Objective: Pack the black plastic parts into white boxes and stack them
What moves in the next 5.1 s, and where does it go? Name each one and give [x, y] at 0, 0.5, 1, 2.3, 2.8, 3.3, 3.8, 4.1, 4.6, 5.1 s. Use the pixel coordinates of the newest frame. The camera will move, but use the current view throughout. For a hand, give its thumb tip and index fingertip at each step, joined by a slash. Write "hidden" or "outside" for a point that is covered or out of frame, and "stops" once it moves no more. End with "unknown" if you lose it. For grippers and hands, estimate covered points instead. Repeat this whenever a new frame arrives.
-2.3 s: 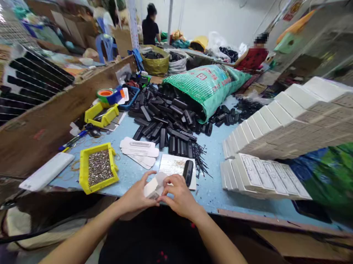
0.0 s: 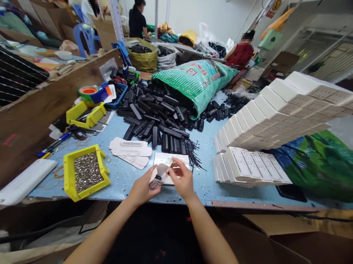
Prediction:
white cardboard box: [158, 177] [155, 177] [182, 176] [262, 166] stops
white cardboard box: hidden hidden hidden [130, 147] [130, 147] [131, 147] [135, 165] [139, 201] [151, 193] [141, 195]
left hand: [159, 185]/[157, 166] [161, 183]/[151, 158] [140, 177]/[132, 156] [152, 175]/[151, 172] [160, 179]/[152, 178] [144, 161]/[144, 149] [141, 166]/[145, 164] [155, 198]/[160, 191] [160, 198]/[158, 168] [146, 179]/[142, 163]
right hand: [172, 169]/[172, 157] [156, 176]/[152, 170] [180, 188]/[188, 166] [183, 166]/[185, 164] [179, 161]/[181, 161] [173, 170]/[177, 170] [176, 162]/[187, 154] [152, 190]/[150, 181] [161, 184]/[155, 173] [175, 179]/[165, 170]

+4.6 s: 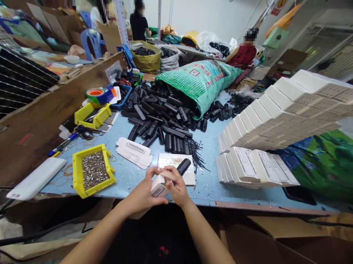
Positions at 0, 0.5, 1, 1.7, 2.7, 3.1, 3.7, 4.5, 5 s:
white cardboard box: [154, 191] [145, 193] [160, 174] [161, 177] [157, 170] [155, 174] [208, 161] [254, 163] [254, 163]
black plastic part: hidden hidden hidden hidden hidden hidden hidden [182, 142] [183, 167]
left hand: [163, 196]/[161, 167] [150, 178]/[146, 162] [152, 174]/[153, 172] [162, 185]/[161, 165] [158, 179]/[155, 158] [160, 181]/[155, 160] unknown
right hand: [164, 182]/[158, 171] [178, 178]/[168, 169] [169, 174]/[184, 167] [192, 165]/[193, 155] [167, 166]/[167, 161] [158, 171]/[153, 164] [201, 174]/[212, 154] [183, 140]/[179, 137] [189, 158]/[188, 155]

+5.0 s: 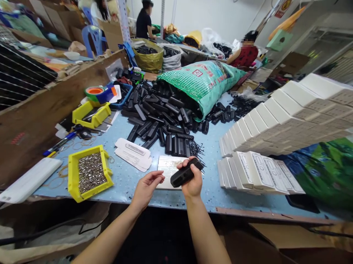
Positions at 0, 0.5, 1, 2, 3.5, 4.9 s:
white cardboard box: [133, 151] [133, 151] [132, 152] [140, 211] [156, 179] [153, 177]
black plastic part: [185, 173] [181, 174] [185, 171] [182, 170] [179, 177] [153, 178]
left hand: [162, 177]/[163, 173] [166, 183]/[161, 180] [129, 157]/[141, 149] [153, 201]/[156, 185] [150, 181]/[151, 176] [157, 187]/[152, 171]
right hand: [191, 164]/[190, 160] [193, 162]/[189, 164] [183, 161]/[186, 158] [162, 184]/[161, 183] [166, 185]/[180, 173] [157, 178]/[158, 174]

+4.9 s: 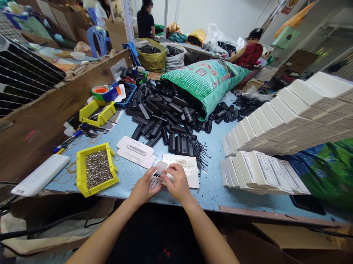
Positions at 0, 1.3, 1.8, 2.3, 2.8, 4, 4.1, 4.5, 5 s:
white cardboard box: [158, 175] [262, 168] [258, 168] stops
white cardboard box: [136, 150] [136, 150] [136, 150] [136, 150] [136, 150] [135, 150] [134, 150] [158, 180] [158, 186]
black plastic part: hidden hidden hidden [186, 146] [184, 168] [189, 171] [187, 170] stops
left hand: [161, 185]/[157, 168] [104, 166]/[105, 166] [107, 168]/[107, 167] [148, 168]/[148, 167] [166, 178]/[160, 172] [130, 160]/[140, 150] [129, 159]/[139, 150] [161, 180]/[167, 176] [161, 198]/[161, 168]
right hand: [161, 175]/[162, 172] [256, 170]/[265, 161] [190, 137]/[190, 134] [195, 147]/[186, 150] [188, 159]/[190, 158] [182, 165]/[184, 164] [183, 161]/[188, 157] [171, 175]/[169, 163] [161, 189]/[163, 185]

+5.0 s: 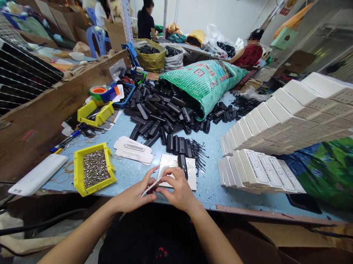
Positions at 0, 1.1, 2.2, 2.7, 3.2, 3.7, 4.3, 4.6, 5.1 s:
white cardboard box: [154, 185] [148, 199] [142, 173] [151, 173] [145, 175] [152, 175] [156, 177] [244, 174] hidden
black plastic part: [183, 166] [183, 166] [166, 168] [172, 173] [147, 174] [154, 173] hidden hidden hidden
right hand: [157, 188]/[159, 184] [160, 181]/[153, 172] [168, 171]/[176, 160] [163, 183]/[171, 167] [207, 159]/[205, 157] [159, 173]/[158, 169] [150, 194]/[157, 167] [232, 184]/[246, 167] [211, 145]/[211, 141]

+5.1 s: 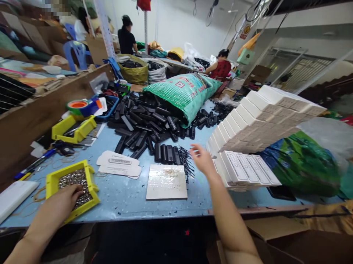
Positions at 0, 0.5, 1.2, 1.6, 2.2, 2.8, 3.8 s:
white cardboard box: [119, 161] [119, 161] [119, 161] [119, 161] [119, 161] [121, 163] [142, 204]
black plastic part: [176, 155] [183, 154] [162, 181] [170, 181] [166, 182] [178, 182] [176, 181]
left hand: [83, 188]/[81, 194] [98, 188]/[97, 187] [137, 184]/[135, 182] [151, 191]/[145, 187] [153, 193]/[147, 192] [122, 173]/[123, 172] [151, 210]/[147, 177]
right hand: [196, 151]/[196, 147] [179, 159]/[180, 154] [162, 186]/[162, 176] [177, 173]/[178, 173] [174, 170]/[175, 174] [178, 169]/[185, 163] [150, 195]/[146, 183]

